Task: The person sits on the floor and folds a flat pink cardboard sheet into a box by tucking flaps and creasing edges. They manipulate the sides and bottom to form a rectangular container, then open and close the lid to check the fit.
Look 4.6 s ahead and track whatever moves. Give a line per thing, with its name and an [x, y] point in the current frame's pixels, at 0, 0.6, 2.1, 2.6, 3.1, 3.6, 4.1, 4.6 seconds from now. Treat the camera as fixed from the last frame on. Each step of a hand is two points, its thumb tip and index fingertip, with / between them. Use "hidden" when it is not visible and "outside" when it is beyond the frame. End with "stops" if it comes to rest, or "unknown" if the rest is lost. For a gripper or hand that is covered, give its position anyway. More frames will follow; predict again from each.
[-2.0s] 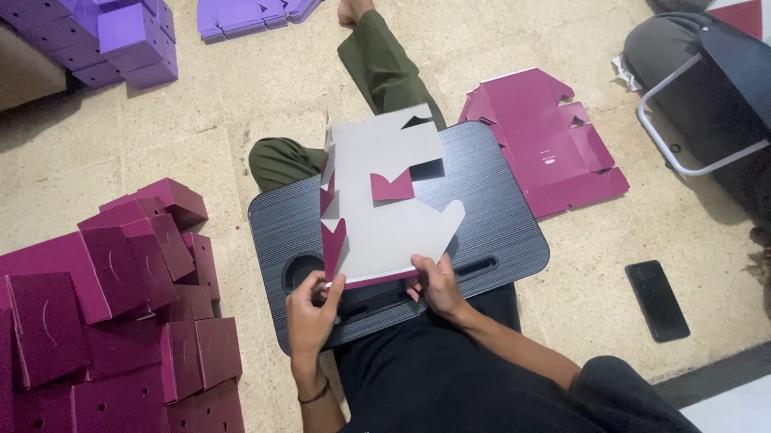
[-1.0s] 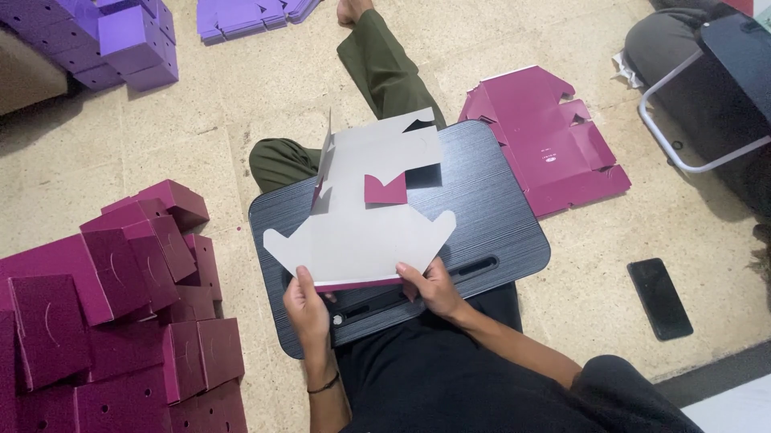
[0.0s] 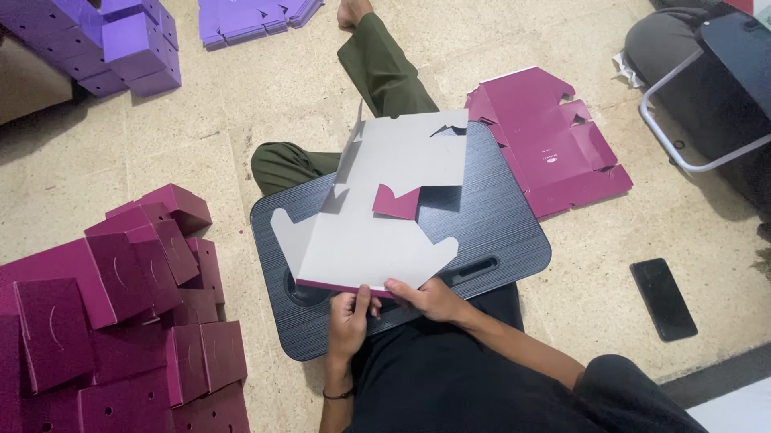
pink and white cardboard box blank: [383, 207] [402, 199] [390, 192] [394, 190] [397, 197] [433, 229] [433, 228] [431, 237]
left hand: [366, 286]/[380, 310] [377, 280]/[380, 304] [368, 278]/[340, 255] [388, 275]/[359, 251] [359, 281]/[352, 264] [358, 289]/[358, 268] [366, 279]/[369, 269] [380, 288]/[389, 305]
right hand: [388, 283]/[400, 305] [384, 286]/[378, 296] [399, 269]/[387, 255] [394, 267]/[390, 267] [381, 278]/[390, 297] [393, 276]/[400, 303] [409, 262]/[399, 294] [392, 273]/[399, 302]

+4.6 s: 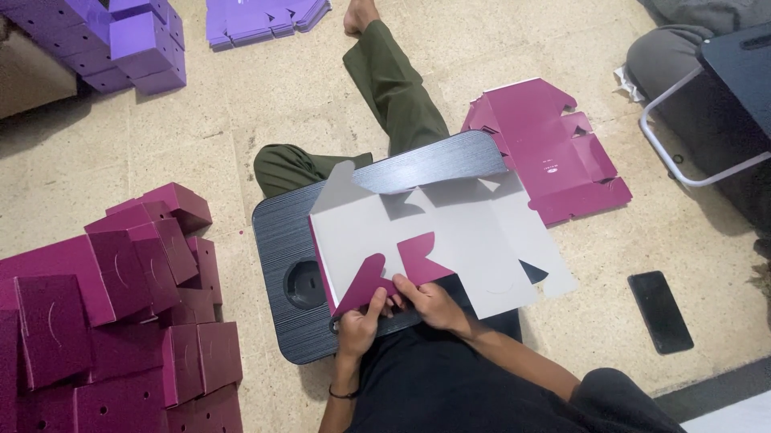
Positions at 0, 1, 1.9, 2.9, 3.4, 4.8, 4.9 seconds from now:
pink and white cardboard box blank: [434, 243] [409, 244] [388, 249] [389, 243] [381, 254] [364, 269] [360, 270]
left hand: [382, 293]/[390, 310] [355, 287]/[365, 311] [346, 283]/[351, 298] [374, 294]/[384, 309] [378, 289]/[382, 314] [378, 290]/[386, 311] [376, 287]/[383, 308]
right hand: [395, 278]/[401, 308] [401, 270]/[402, 298] [393, 297]/[395, 294] [394, 281]/[396, 302] [396, 275]/[398, 312] [398, 273]/[394, 305] [402, 273]/[397, 303]

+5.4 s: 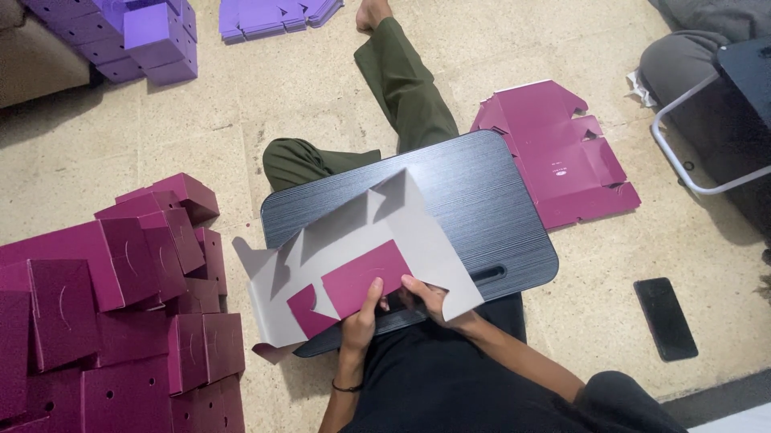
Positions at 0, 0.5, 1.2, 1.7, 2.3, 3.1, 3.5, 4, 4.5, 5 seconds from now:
pink and white cardboard box blank: [355, 265] [340, 258] [341, 262] [335, 279] [330, 279] [351, 264] [349, 246] [340, 223] [395, 229] [467, 223]
left hand: [377, 279]/[384, 305] [356, 280]/[366, 301] [369, 281]/[378, 304] [404, 288]/[401, 299] [402, 286]/[394, 291] [398, 329]/[392, 338] [378, 316]/[372, 333] [323, 284]/[336, 269] [334, 282]/[350, 264] [387, 280]/[396, 287]
right hand: [395, 272]/[398, 303] [400, 294]/[394, 276] [411, 264]/[408, 288] [405, 278]/[405, 304] [410, 263]/[410, 302] [463, 234]/[432, 240] [458, 245]/[429, 242] [410, 270]/[418, 280] [383, 331]/[378, 319] [393, 283]/[405, 318]

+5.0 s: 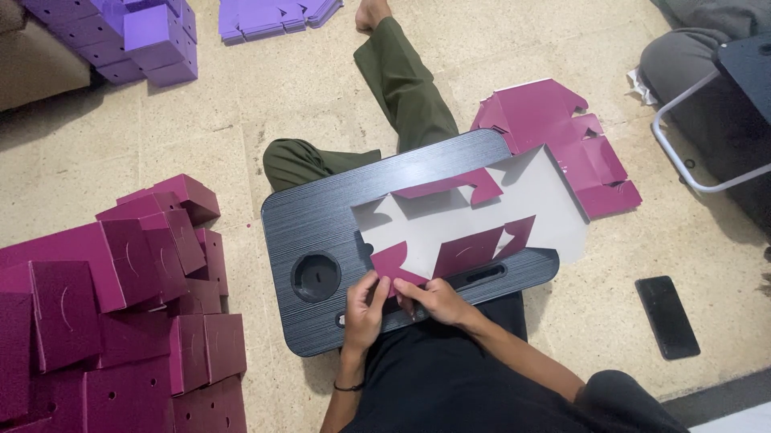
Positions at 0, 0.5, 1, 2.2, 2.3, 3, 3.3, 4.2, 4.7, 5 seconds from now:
pink and white cardboard box blank: [467, 223] [455, 222] [457, 220] [449, 212] [450, 214] [450, 208] [452, 215] [444, 210] stops
left hand: [387, 280]/[397, 287] [373, 276]/[386, 283] [381, 282]/[382, 307] [381, 278]/[390, 312] [384, 277]/[389, 312] [387, 274]/[387, 302] stops
right hand: [393, 283]/[406, 318] [389, 289]/[404, 315] [397, 279]/[405, 310] [402, 279]/[401, 304] [401, 278]/[402, 306] [404, 274]/[404, 302] [407, 274]/[407, 302] [402, 276]/[404, 304] stops

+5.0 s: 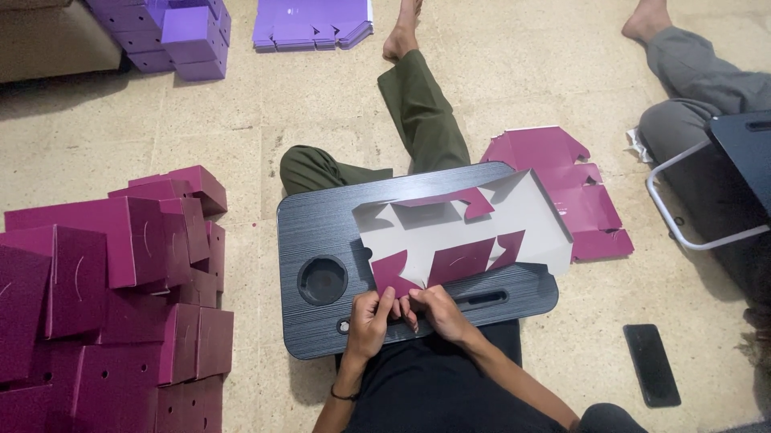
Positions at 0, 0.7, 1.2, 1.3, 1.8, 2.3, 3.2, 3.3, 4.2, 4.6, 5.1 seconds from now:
pink and white cardboard box blank: [460, 231] [461, 233] [461, 231] [461, 231] [453, 232] [444, 241] [439, 247] [432, 248] [416, 255] [416, 254] [404, 257]
left hand: [393, 289]/[398, 317] [387, 290]/[399, 320] [396, 291]/[392, 328] [394, 292]/[390, 328] [384, 287]/[390, 318] [373, 296]/[378, 332] [399, 307]/[399, 330] [397, 302]/[397, 327] [395, 297]/[396, 323] [396, 295]/[396, 323] [386, 291]/[388, 323]
right hand: [408, 289]/[408, 321] [405, 289]/[412, 323] [411, 284]/[406, 318] [409, 285]/[406, 317] [419, 283]/[407, 313] [443, 272]/[420, 322] [408, 287]/[406, 325] [405, 290]/[405, 325] [405, 290]/[411, 321] [409, 287]/[410, 320] [417, 280]/[408, 320]

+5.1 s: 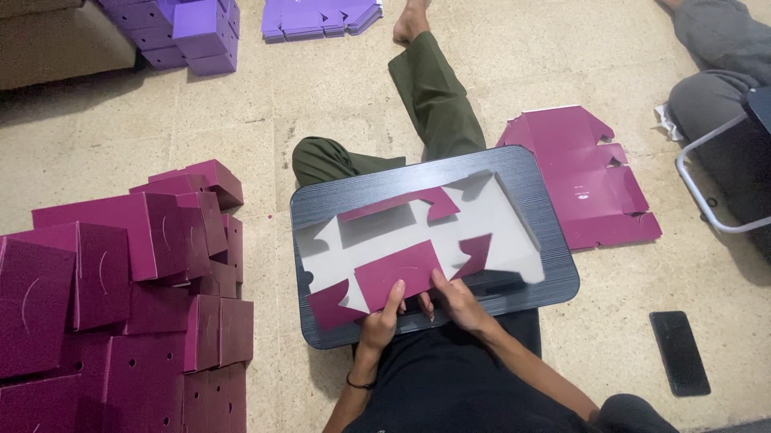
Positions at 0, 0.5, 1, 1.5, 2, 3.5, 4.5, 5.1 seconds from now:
pink and white cardboard box blank: [417, 245] [405, 251] [391, 261] [384, 262] [380, 267] [368, 268] [361, 267] [362, 262]
left hand: [400, 280]/[402, 312] [406, 281]/[407, 308] [427, 290]/[432, 312] [424, 288]/[428, 308] [418, 296]/[428, 302] [411, 289]/[413, 281] [419, 290]/[425, 305] [405, 295]/[407, 280]
right hand: [431, 269]/[423, 309] [428, 275]/[421, 310] [426, 276]/[421, 310] [422, 278]/[418, 312] [422, 283]/[420, 312] [429, 272]/[422, 303] [433, 271]/[416, 300] [472, 257]/[440, 285]

